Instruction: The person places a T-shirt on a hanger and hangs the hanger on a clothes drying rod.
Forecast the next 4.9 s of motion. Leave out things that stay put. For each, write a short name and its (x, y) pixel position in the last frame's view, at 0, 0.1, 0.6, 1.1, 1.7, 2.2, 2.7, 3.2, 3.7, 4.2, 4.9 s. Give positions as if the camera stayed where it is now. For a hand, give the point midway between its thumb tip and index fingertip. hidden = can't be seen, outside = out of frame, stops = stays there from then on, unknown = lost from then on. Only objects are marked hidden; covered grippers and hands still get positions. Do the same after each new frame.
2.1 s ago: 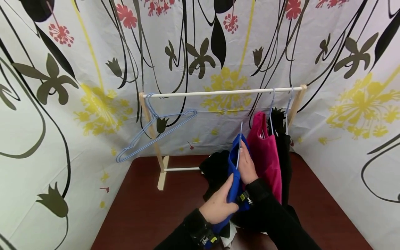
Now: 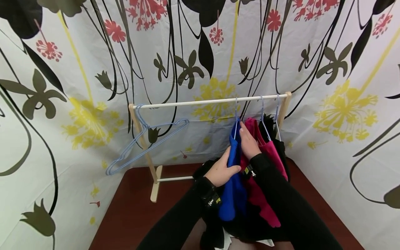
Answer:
blue T-shirt: (233, 177) (231, 178) (218, 156) stops
light blue hanger: (149, 138) (149, 138) (149, 138) (149, 138) (149, 138) (149, 138) (149, 138) (151, 133) (156, 133) (162, 133) (163, 132)
left hand: (238, 153) (236, 156) (216, 172) (197, 183) (169, 192) (138, 161) (135, 151) (133, 150) (145, 158) (153, 156) (155, 160)
right hand: (244, 125) (244, 127) (237, 141) (212, 155) (207, 188) (218, 195) (219, 195) (219, 197) (219, 198) stops

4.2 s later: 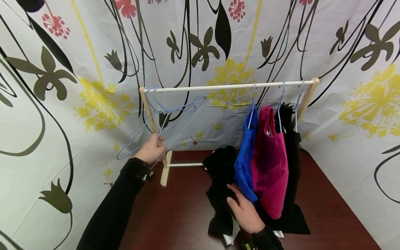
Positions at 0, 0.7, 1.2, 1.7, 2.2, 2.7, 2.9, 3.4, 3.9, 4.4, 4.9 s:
black T-shirt: (221, 187) (221, 187) (221, 187) (221, 187) (218, 198) (218, 195) (217, 195) (218, 193) (219, 192) (221, 191) (223, 191)
light blue hanger: (174, 122) (176, 121) (182, 141) (189, 157) (188, 159) (182, 158) (183, 157) (185, 160) (184, 160) (186, 160) (187, 162)
left hand: (165, 144) (166, 148) (172, 174) (182, 190) (182, 188) (177, 188) (178, 188) (181, 191) (180, 190) (182, 192) (181, 193)
right hand: (231, 191) (231, 193) (228, 193) (224, 185) (212, 167) (209, 161) (211, 162) (214, 160) (222, 159) (227, 147) (233, 142)

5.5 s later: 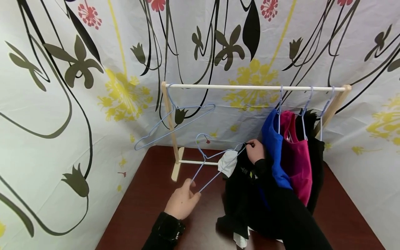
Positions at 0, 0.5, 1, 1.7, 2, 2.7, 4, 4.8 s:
light blue hanger: (209, 162) (214, 163) (215, 163) (219, 164) (220, 162) (220, 161) (238, 162) (242, 160)
left hand: (200, 191) (204, 191) (203, 191) (207, 191) (208, 188) (210, 189) (213, 178) (223, 189)
right hand: (251, 144) (250, 145) (251, 145) (249, 151) (243, 151) (237, 153) (243, 149) (248, 146)

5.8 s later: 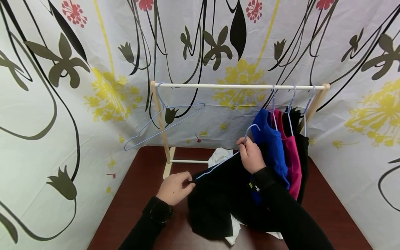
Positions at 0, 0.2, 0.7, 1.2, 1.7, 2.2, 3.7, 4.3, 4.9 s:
black T-shirt: (222, 193) (221, 193) (224, 193) (225, 195) (226, 195) (227, 195) (231, 169) (245, 171) (251, 171)
light blue hanger: (238, 153) (236, 153) (230, 151) (230, 152) (229, 155) (226, 156) (235, 121) (252, 109) (260, 112)
left hand: (195, 185) (199, 182) (215, 175) (213, 180) (209, 182) (204, 183) (232, 162) (251, 145) (260, 143)
right hand: (242, 144) (239, 145) (229, 150) (229, 151) (233, 155) (244, 154) (240, 124) (258, 110) (266, 113)

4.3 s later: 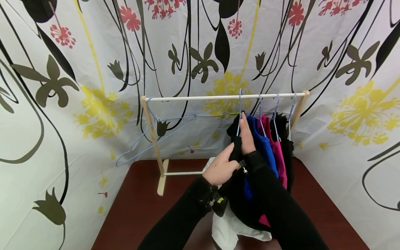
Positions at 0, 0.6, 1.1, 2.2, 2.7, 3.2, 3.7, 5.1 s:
black T-shirt: (238, 177) (243, 177) (242, 181) (239, 166) stops
light blue hanger: (155, 131) (155, 131) (155, 131) (155, 131) (155, 131) (155, 131) (162, 128) (176, 144)
left hand: (241, 151) (250, 149) (248, 156) (209, 191) (182, 196) (144, 162) (146, 151) (169, 173)
right hand: (246, 117) (253, 120) (250, 138) (213, 200) (220, 197) (228, 198) stops

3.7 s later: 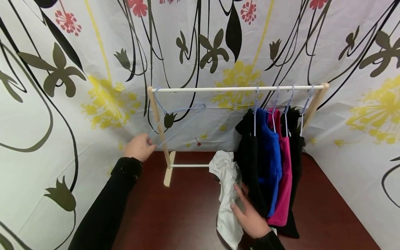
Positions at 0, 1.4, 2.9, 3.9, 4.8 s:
light blue hanger: (169, 121) (183, 138) (191, 161) (194, 165) (191, 165)
white T-shirt: (227, 196) (227, 196) (227, 204) (227, 206) (232, 206)
left hand: (153, 144) (176, 167) (187, 189) (189, 193) (186, 193)
right hand: (236, 194) (235, 192) (215, 166) (218, 170) (228, 168)

